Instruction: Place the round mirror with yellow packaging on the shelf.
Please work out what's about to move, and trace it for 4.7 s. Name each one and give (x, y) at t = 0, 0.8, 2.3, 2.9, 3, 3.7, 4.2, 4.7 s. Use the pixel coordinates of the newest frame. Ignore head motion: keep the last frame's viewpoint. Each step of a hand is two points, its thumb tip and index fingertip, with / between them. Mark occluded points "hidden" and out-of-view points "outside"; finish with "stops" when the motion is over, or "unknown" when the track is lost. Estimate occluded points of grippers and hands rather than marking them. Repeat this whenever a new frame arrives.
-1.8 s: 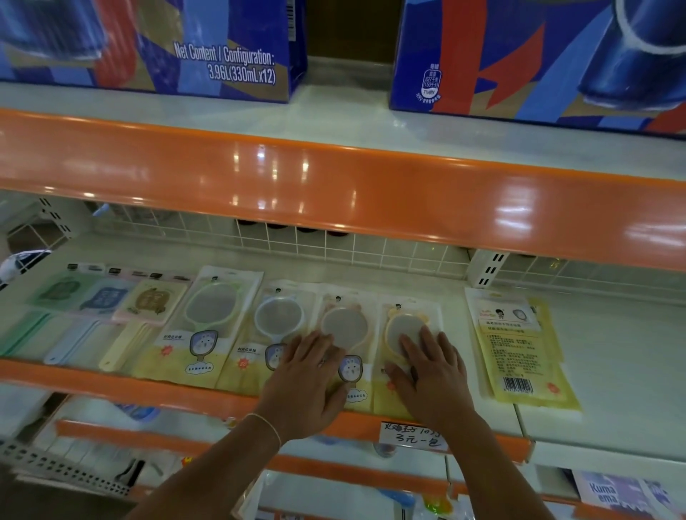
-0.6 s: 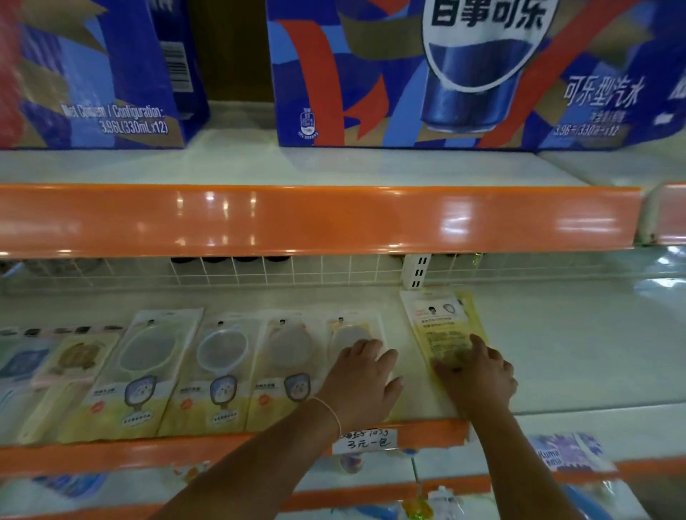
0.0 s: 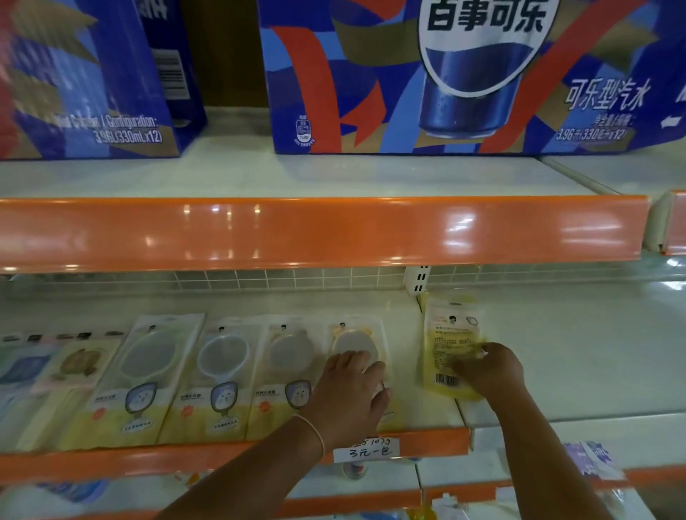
yellow round mirror in yellow packaging: (451, 348) (274, 365) (248, 419) (356, 378) (372, 369) (364, 367) (358, 368) (358, 368)
left hand: (390, 388)/(379, 368) (270, 351)/(252, 325) (244, 371)/(258, 375) (325, 342)/(332, 355) (323, 352)/(323, 347) (328, 404)/(322, 384) (330, 402)/(324, 386) (337, 409)/(326, 380)
right hand: (450, 364)/(470, 357) (293, 384)/(286, 361) (298, 383)/(287, 391) (376, 363)/(374, 357) (388, 354)/(388, 343) (373, 360)/(388, 331) (355, 370)/(363, 347) (355, 374)/(365, 356)

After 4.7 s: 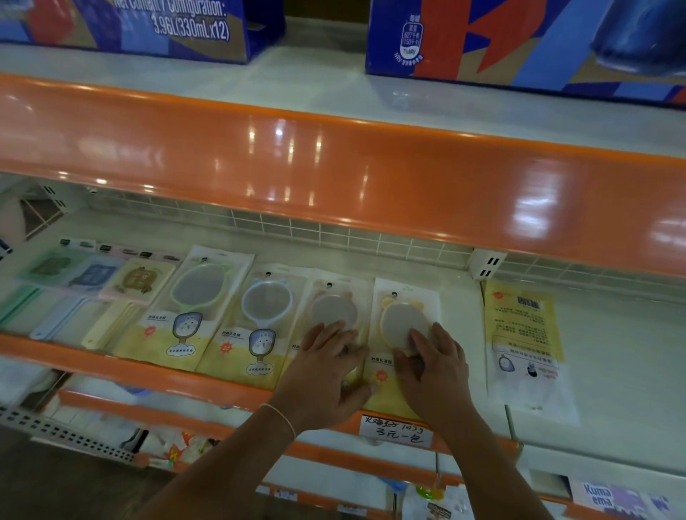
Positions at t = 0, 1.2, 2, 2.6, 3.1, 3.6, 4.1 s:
pink round mirror in yellow packaging: (528, 350) (528, 350) (528, 350) (520, 348) (525, 351) (527, 354) (390, 349)
left hand: (372, 383)/(364, 350) (369, 379)/(361, 357) (369, 380)/(360, 357) (460, 354)/(452, 328) (478, 396)/(475, 376) (457, 380)/(464, 359) (311, 346)/(324, 319)
right hand: (398, 353)/(411, 335) (411, 360)/(425, 341) (421, 356)/(426, 339) (539, 360)/(549, 360) (527, 369)/(567, 352) (572, 388)/(579, 363) (407, 351)/(422, 314)

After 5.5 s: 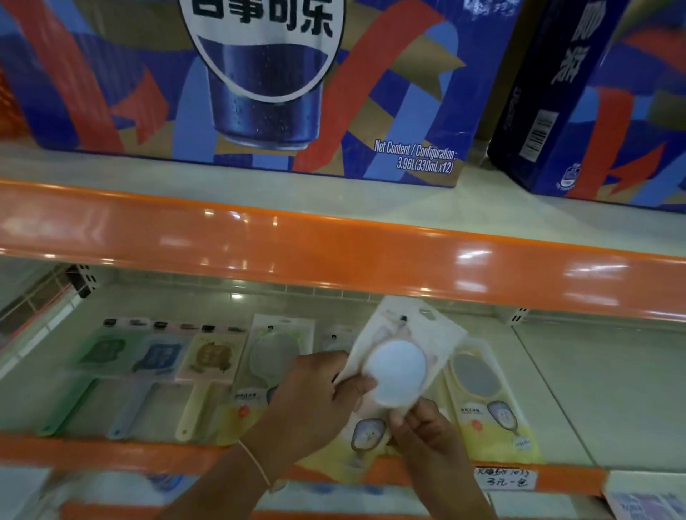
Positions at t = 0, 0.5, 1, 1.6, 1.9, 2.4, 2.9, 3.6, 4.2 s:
pink round mirror in yellow packaging: (381, 395) (371, 437) (407, 442) (427, 379) (422, 388) (420, 386) (417, 387) stops
left hand: (373, 372)/(339, 392) (351, 398)/(358, 407) (379, 404)/(381, 425) (389, 412)/(378, 390) (386, 422)/(379, 410) (381, 418)/(377, 402) (381, 416)/(377, 400) (391, 421)/(381, 390) (408, 438)/(395, 400)
right hand: (375, 423)/(374, 397) (392, 421)/(384, 429) (420, 427)/(413, 425) (443, 360)/(444, 347) (437, 369)/(444, 353) (402, 388)/(398, 364) (397, 390)/(395, 365) (460, 368)/(473, 347) (476, 396)/(485, 390)

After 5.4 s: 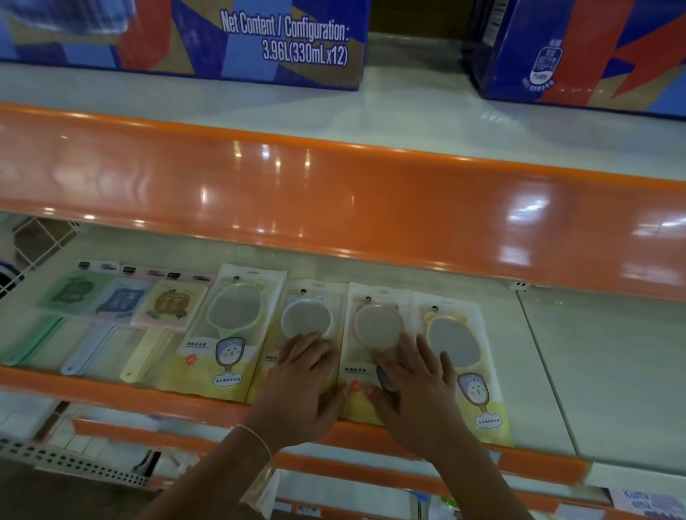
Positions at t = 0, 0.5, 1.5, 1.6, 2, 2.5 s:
left hand: (348, 386)/(338, 355) (347, 387)/(339, 359) (349, 395)/(349, 360) (348, 394)/(348, 360) (342, 389)/(340, 368) (284, 415)/(286, 385)
right hand: (367, 381)/(375, 352) (366, 383)/(371, 344) (428, 382)/(442, 352) (428, 382)/(443, 352) (425, 387)/(435, 360) (380, 420)/(400, 384)

